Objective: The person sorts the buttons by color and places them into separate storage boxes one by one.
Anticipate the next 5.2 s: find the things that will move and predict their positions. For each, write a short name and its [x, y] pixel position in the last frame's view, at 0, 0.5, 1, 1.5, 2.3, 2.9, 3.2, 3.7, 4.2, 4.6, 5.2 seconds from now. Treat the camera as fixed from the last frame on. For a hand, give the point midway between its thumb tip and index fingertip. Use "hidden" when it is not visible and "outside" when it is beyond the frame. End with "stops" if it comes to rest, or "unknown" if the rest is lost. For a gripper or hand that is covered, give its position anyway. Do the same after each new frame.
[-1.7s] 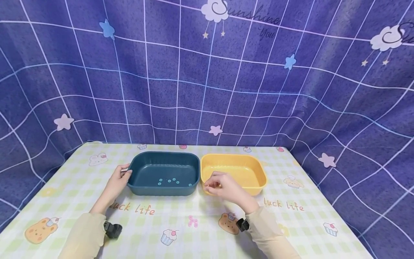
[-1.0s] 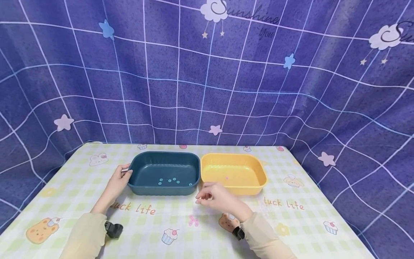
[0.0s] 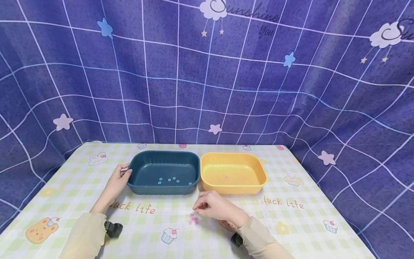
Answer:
small pink button: [196, 219] [196, 219] [196, 219] [196, 219] [195, 218] [195, 212] [198, 207] [202, 197] [206, 187] [210, 181] [215, 177]
right hand: [190, 211] [192, 215] [193, 217] [191, 219] [191, 218] [192, 213] [194, 208] [197, 198] [202, 187] [206, 182] [211, 177]

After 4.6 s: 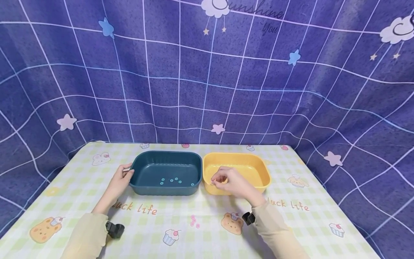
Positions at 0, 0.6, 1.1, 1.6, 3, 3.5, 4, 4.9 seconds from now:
small pink button: [212, 183] [217, 178] [223, 173] [227, 171] [236, 172] [235, 173] [234, 177] [234, 177]
right hand: [208, 183] [213, 178] [219, 173] [224, 172] [232, 173] [232, 172] [231, 172] [222, 173]

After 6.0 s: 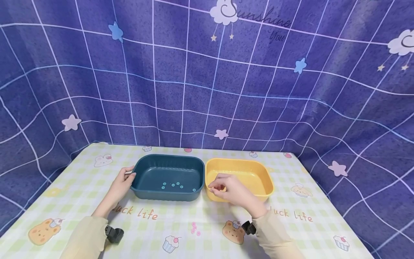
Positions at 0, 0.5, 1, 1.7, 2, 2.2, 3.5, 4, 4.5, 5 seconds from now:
right hand: [205, 190] [200, 195] [193, 201] [188, 209] [188, 212] [188, 214] [195, 231] [195, 231] [194, 231] [193, 227]

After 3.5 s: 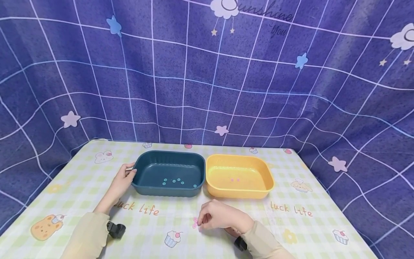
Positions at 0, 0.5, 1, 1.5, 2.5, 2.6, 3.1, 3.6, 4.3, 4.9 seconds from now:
small pink button: [200, 228] [200, 228] [199, 228] [198, 225] [200, 206] [201, 203] [206, 189] [213, 182] [220, 177] [226, 178]
right hand: [196, 227] [196, 227] [195, 227] [194, 223] [196, 207] [197, 204] [203, 189] [209, 182] [216, 178] [221, 178]

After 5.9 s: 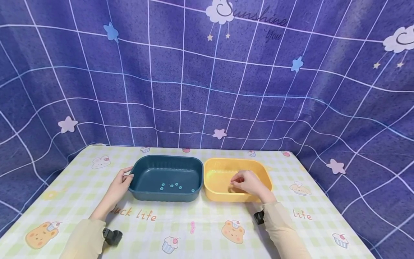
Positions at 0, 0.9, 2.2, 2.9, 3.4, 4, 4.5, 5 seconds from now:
right hand: [227, 183] [230, 181] [214, 182] [203, 188] [196, 193] [190, 199] [186, 206] [183, 211]

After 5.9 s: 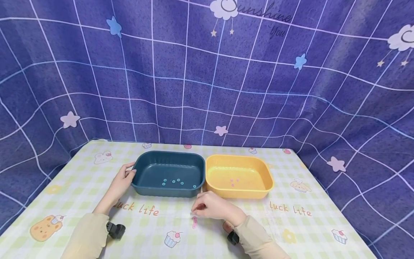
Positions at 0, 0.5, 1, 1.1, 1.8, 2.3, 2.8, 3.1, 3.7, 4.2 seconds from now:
small pink button: [194, 218] [194, 218] [194, 218] [194, 218] [194, 218] [194, 218] [193, 216] [194, 210] [200, 196] [209, 182]
right hand: [188, 213] [191, 216] [190, 218] [190, 218] [190, 219] [189, 218] [189, 215] [191, 208] [195, 195] [205, 183]

